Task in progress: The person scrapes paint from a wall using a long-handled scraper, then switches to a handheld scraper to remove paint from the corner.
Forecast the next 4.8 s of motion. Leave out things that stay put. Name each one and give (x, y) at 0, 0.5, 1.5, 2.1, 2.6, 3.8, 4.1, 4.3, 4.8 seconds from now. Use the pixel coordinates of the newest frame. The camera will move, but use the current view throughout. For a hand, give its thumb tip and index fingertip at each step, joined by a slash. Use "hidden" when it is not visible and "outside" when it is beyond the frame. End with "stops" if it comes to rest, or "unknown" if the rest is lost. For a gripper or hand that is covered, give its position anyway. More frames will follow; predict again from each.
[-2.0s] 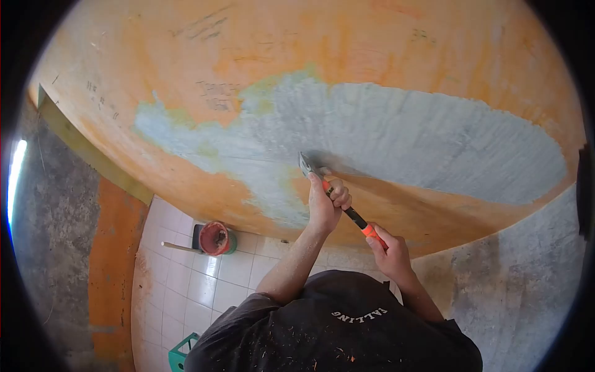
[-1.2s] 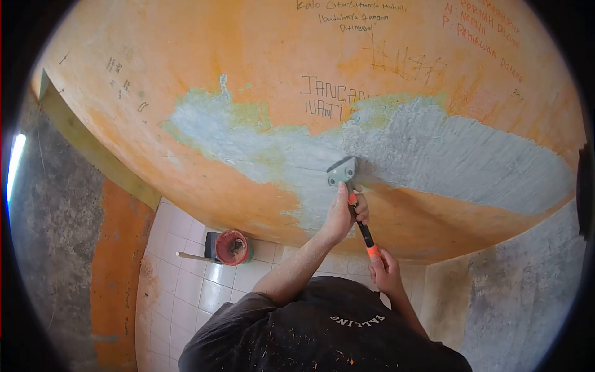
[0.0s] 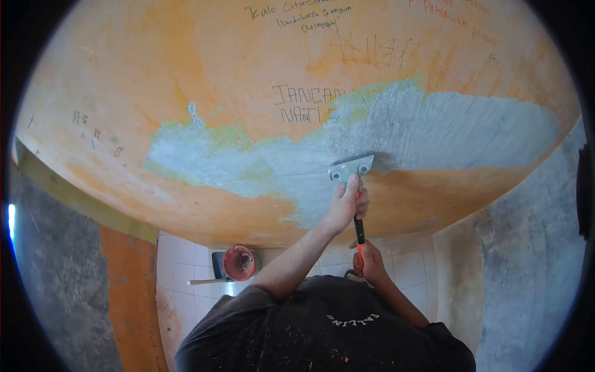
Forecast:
long scraper with orange and black handle: (358, 217) (353, 225) (349, 224) (347, 223) (351, 209) (351, 206) (358, 205) (362, 218) (363, 217)
left hand: (353, 174)/(358, 192) (356, 180)/(356, 199) (350, 183)/(350, 203) (344, 178)/(349, 196) (345, 160)/(353, 180) (352, 149)/(362, 169) (351, 152)/(366, 170) (357, 172)/(371, 185) (352, 171)/(368, 183)
right hand: (364, 244)/(352, 248) (361, 251)/(346, 257) (359, 254)/(341, 261) (360, 249)/(341, 258) (364, 240)/(342, 247) (362, 240)/(340, 246) (367, 253)/(351, 248) (369, 261)/(357, 254) (373, 255)/(361, 244)

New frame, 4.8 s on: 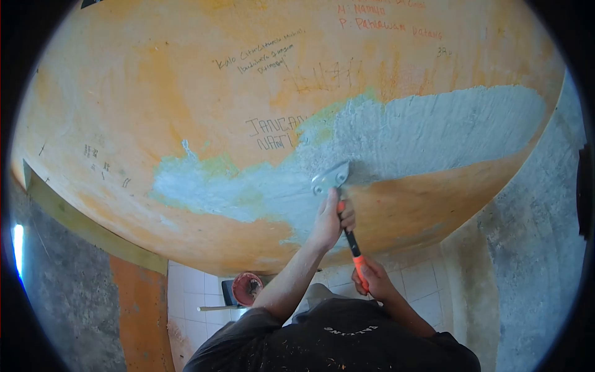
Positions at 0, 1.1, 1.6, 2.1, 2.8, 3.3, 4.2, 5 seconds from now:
long scraper with orange and black handle: (348, 230) (365, 199) (367, 201) (362, 215) (362, 211) (362, 197) (357, 218) (351, 208)
left hand: (330, 188)/(347, 197) (351, 147)/(369, 159) (353, 143)/(370, 156) (347, 159)/(362, 174) (348, 152)/(364, 168) (340, 135)/(359, 152) (340, 163)/(355, 180) (331, 158)/(346, 174)
right hand: (363, 265)/(352, 256) (378, 247)/(364, 235) (380, 251)/(364, 242) (373, 257)/(362, 247) (375, 257)/(363, 248) (376, 246)/(363, 236) (369, 263)/(358, 257) (367, 252)/(355, 246)

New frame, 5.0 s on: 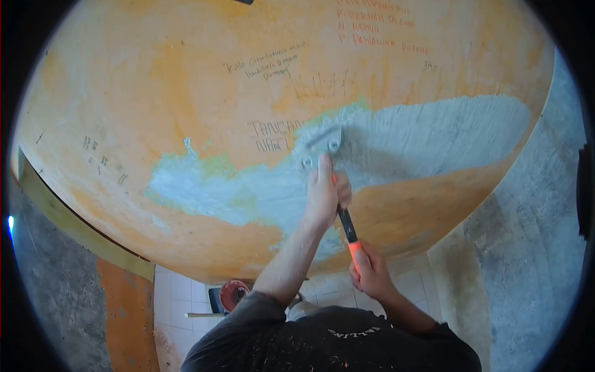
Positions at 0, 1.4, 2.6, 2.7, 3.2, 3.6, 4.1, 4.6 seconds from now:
long scraper with orange and black handle: (342, 207) (334, 210) (334, 238) (333, 239) (333, 237) (335, 236) (329, 231) (330, 233)
left hand: (324, 160)/(337, 176) (316, 160)/(334, 169) (319, 203)/(331, 209) (318, 203)/(330, 210) (321, 199)/(331, 209) (323, 200)/(334, 210) (316, 193)/(326, 203) (316, 195)/(327, 205)
right hand: (357, 249)/(346, 245) (348, 254)/(340, 251) (347, 269)/(342, 261) (345, 269)/(338, 262) (344, 266)/(339, 260) (347, 267)/(341, 262) (342, 263)/(337, 256) (342, 266)/(337, 259)

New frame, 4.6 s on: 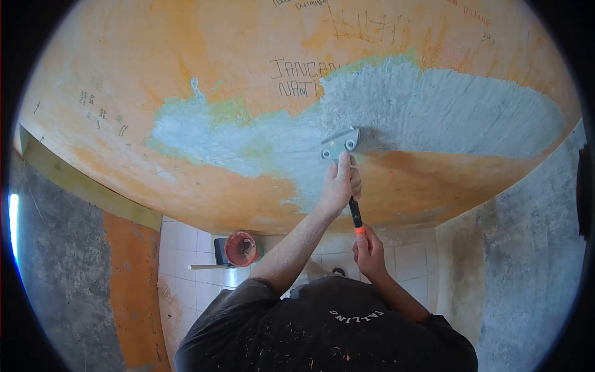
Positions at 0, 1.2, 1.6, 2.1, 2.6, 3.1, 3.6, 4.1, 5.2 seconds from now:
long scraper with orange and black handle: (352, 198) (346, 190) (345, 180) (348, 194) (342, 182) (340, 158) (322, 208) (333, 218) (494, 221)
left hand: (343, 153)/(353, 166) (336, 138)/(345, 154) (331, 122)/(341, 141) (339, 145)/(349, 161) (329, 126)/(341, 142) (329, 86)/(342, 106) (304, 166)/(319, 176) (313, 178)/(330, 190) (496, 193)/(497, 205)
right hand: (359, 235)/(354, 227) (355, 229)/(350, 221) (354, 221)/(349, 213) (357, 235)/(352, 227) (352, 223)/(347, 214) (348, 205)/(338, 196) (339, 243)/(333, 235) (344, 260)/(347, 247) (494, 255)/(493, 247)

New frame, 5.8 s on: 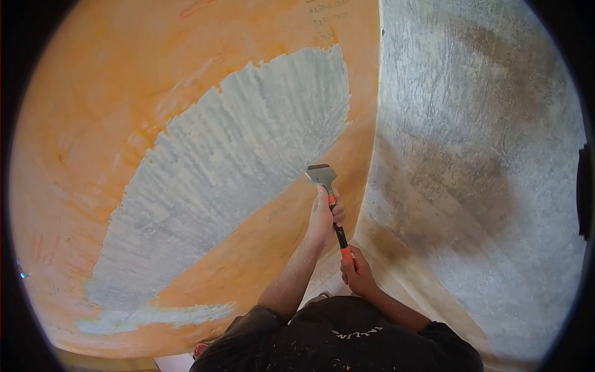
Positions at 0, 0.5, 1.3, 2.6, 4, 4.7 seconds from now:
long scraper with orange and black handle: (336, 220) (353, 195) (344, 197) (355, 182) (353, 187) (367, 174)
left hand: (318, 185)/(336, 198) (330, 163)/(349, 171) (328, 163)/(345, 175) (340, 146)/(354, 162) (336, 153)/(351, 169) (352, 137)/(364, 154)
right hand: (341, 263)/(343, 249) (364, 230)/(362, 219) (353, 235)/(349, 228) (363, 219)/(355, 217) (365, 221)/(356, 218) (375, 208)/(365, 207)

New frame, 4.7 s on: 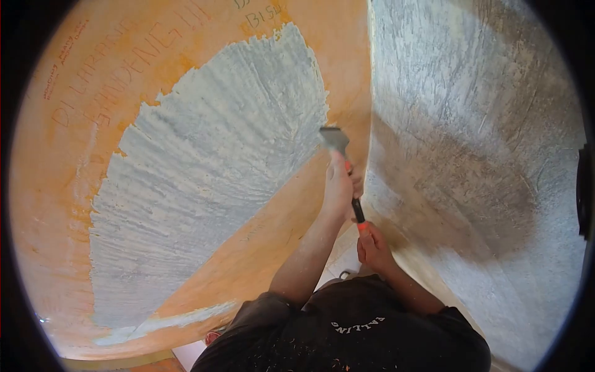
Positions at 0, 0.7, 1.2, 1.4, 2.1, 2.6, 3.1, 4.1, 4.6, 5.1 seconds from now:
long scraper with orange and black handle: (353, 193) (353, 194) (343, 205) (338, 208) (333, 215) (346, 196) (341, 207) (350, 198) (353, 194) (348, 200)
left hand: (333, 148)/(349, 170) (331, 151)/(348, 170) (319, 166)/(339, 184) (313, 174)/(335, 183) (306, 178)/(329, 192) (321, 155)/(342, 171) (313, 170)/(335, 187) (321, 157)/(343, 175) (326, 153)/(346, 173) (320, 160)/(344, 175)
right hand: (362, 232)/(353, 227) (362, 229)/(353, 235) (358, 239)/(348, 234) (352, 244)/(348, 233) (349, 251)/(348, 234) (358, 236)/(355, 222) (357, 244)/(355, 228) (363, 238)/(359, 225) (362, 236)/(358, 223) (366, 238)/(363, 226)

